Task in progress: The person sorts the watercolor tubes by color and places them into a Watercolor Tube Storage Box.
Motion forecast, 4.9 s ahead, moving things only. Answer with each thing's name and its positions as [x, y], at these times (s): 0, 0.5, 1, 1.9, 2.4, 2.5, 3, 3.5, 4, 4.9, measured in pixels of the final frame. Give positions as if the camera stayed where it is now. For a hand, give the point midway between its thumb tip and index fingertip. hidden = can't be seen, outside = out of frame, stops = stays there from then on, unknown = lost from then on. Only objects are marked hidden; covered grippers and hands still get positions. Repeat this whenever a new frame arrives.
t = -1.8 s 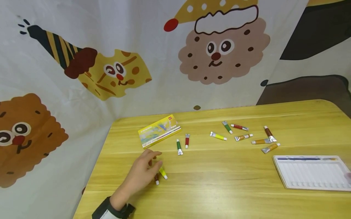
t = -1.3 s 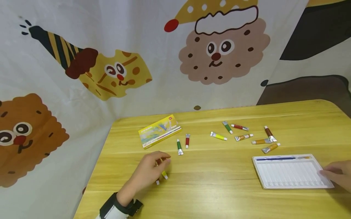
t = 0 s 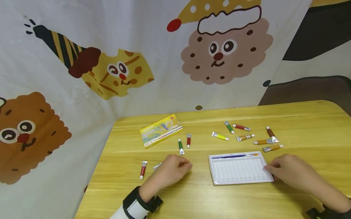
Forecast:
white plastic paint tray with brush: [241, 168] [227, 167] [221, 166] [219, 162] stops
red paint tube: [143, 170] [143, 170] [143, 170] [143, 170] [143, 171] [144, 172] [144, 173] [140, 173] [141, 171] [169, 155]
left hand: [194, 167] [197, 170] [196, 170] [194, 162] [165, 156] [158, 158] [144, 168] [144, 170] [144, 173] [173, 156]
right hand: [270, 173] [257, 170] [250, 168] [247, 164] stops

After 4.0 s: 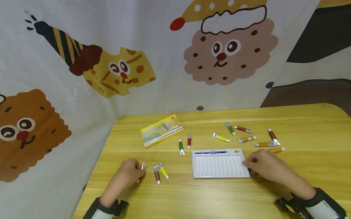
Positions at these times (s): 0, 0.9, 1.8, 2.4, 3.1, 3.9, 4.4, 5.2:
red paint tube: [141, 172] [170, 156] [192, 158] [196, 164] stops
left hand: [143, 173] [173, 156] [194, 163] [198, 168] [199, 169] [196, 173] stops

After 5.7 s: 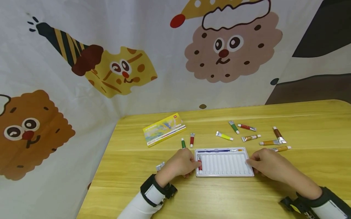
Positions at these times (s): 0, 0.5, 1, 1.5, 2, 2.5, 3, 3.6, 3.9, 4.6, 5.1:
red paint tube: [192, 140] [192, 140] [192, 140] [192, 141] [194, 139] [192, 136] [195, 148] [200, 155] [201, 160] [203, 163] [204, 164]
left hand: [199, 169] [199, 167] [194, 148] [193, 141] [194, 142] [192, 140] [195, 150] [200, 160] [202, 165] [203, 168] [204, 168]

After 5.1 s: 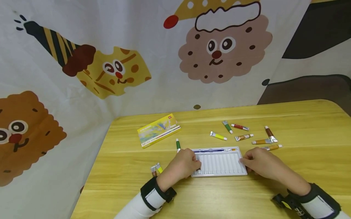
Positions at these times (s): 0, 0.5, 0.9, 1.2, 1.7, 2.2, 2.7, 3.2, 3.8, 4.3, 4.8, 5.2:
left hand: [198, 168] [200, 170] [200, 171] [199, 171] [200, 171] [199, 171] [198, 169] [198, 169] [199, 167] [194, 164] [195, 161] [200, 155]

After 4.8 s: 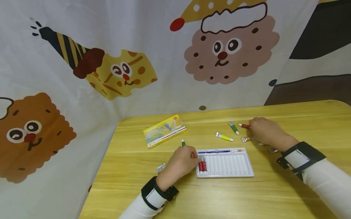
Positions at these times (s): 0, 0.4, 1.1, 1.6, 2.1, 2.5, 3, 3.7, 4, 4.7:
red paint tube: [247, 127] [247, 121] [221, 149] [215, 158] [208, 151] [205, 155] [206, 160] [208, 164] stops
left hand: [201, 162] [205, 156] [215, 150] [221, 160] [212, 154] [208, 158] [209, 163] [209, 168] stops
right hand: [256, 131] [254, 124] [228, 149] [223, 159] unknown

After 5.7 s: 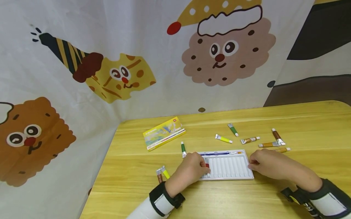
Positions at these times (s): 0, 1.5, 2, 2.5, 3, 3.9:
left hand: [209, 174] [210, 174] [200, 164] [164, 167] [159, 181] [158, 179]

